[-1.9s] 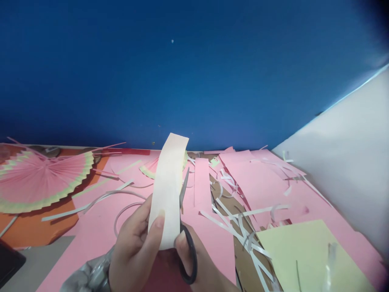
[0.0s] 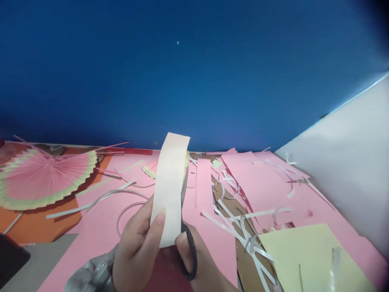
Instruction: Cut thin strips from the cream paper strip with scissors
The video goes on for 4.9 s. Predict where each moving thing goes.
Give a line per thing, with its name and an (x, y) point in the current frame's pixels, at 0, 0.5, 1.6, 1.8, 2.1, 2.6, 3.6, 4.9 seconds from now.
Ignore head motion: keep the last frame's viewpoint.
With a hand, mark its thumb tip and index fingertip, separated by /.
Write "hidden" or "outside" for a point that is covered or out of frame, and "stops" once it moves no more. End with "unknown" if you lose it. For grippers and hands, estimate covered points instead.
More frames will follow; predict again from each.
wide cream paper strip: (168, 190) (171, 189) (169, 188) (170, 189) (169, 188) (168, 188) (168, 188) (175, 195)
black-handled scissors: (183, 216) (184, 214) (182, 213) (183, 213) (182, 212) (182, 212) (181, 210) (188, 208)
left hand: (167, 210)/(174, 200) (168, 209)/(178, 210) (165, 208)/(173, 213) (166, 208)/(174, 214) (166, 208)/(170, 220) (167, 209)/(167, 227) (166, 208)/(168, 224) (177, 214)/(176, 189)
right hand: (180, 232)/(171, 257) (179, 231)/(167, 246) (181, 230)/(169, 247) (179, 229)/(169, 248) (179, 227)/(168, 249) (176, 229)/(167, 246) (173, 226)/(165, 247) (188, 213)/(164, 243)

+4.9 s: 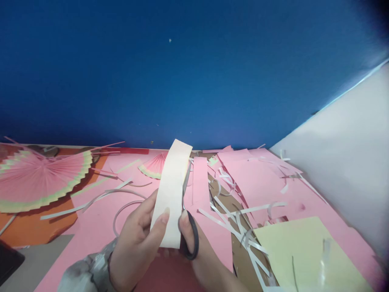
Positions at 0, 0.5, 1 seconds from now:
left hand: (173, 212)/(172, 188) (175, 218)/(179, 206) (172, 215)/(177, 201)
right hand: (183, 210)/(161, 240) (184, 210)/(165, 234) (181, 212)/(174, 243)

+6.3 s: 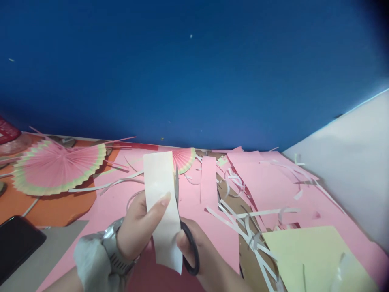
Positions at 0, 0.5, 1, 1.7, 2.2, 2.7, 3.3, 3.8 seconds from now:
wide cream paper strip: (164, 211) (164, 212) (165, 216) (165, 216) (164, 215) (163, 214) (162, 210) (159, 217)
left hand: (169, 193)/(164, 213) (170, 189)/(164, 208) (169, 195)/(164, 212) (169, 194)/(163, 213) (167, 195)/(162, 215) (168, 195)/(162, 216) (168, 193)/(164, 212) (164, 187)/(162, 207)

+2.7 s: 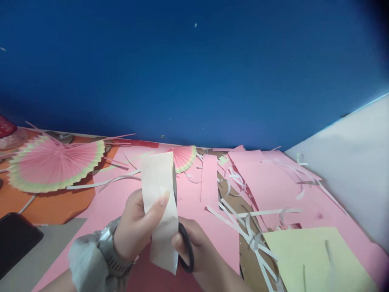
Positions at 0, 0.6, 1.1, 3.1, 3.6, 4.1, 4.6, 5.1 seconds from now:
wide cream paper strip: (163, 213) (162, 209) (159, 216) (163, 223) stops
left hand: (168, 194)/(161, 215) (168, 192)/(164, 211) (164, 185)/(162, 205) (167, 194)/(163, 216) (167, 197)/(162, 218) (168, 196)/(162, 217) (168, 195)/(160, 218) (169, 195)/(159, 218)
right hand: (174, 234)/(163, 253) (170, 228)/(170, 252) (166, 234)/(169, 248) unknown

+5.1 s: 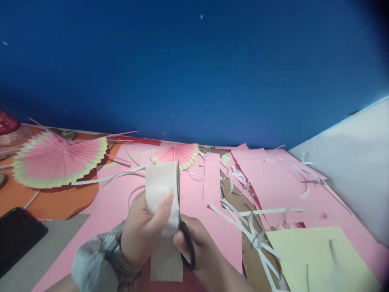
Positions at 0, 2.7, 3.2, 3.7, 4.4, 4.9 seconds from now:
wide cream paper strip: (167, 221) (165, 232) (166, 232) (166, 232) (166, 234) (166, 235)

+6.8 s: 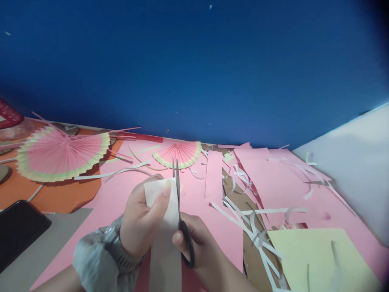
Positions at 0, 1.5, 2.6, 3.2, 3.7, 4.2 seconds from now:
wide cream paper strip: (165, 234) (165, 234) (169, 234) (173, 234) (168, 233) (164, 219)
black-handled scissors: (179, 212) (181, 208) (208, 207) (219, 210) (220, 207) (304, 168)
thin cream paper sliver: hidden (177, 200) (186, 170) (193, 175) (185, 187) (260, 157)
left hand: (168, 185)/(160, 206) (163, 182)/(160, 201) (175, 181)/(183, 185) (167, 181)/(186, 187) (155, 170)/(188, 177) (153, 162)/(174, 165)
right hand: (175, 232)/(171, 247) (177, 227)/(170, 245) (204, 227)/(176, 213) (181, 206)/(183, 205) (188, 199)/(188, 208) (269, 178)/(272, 169)

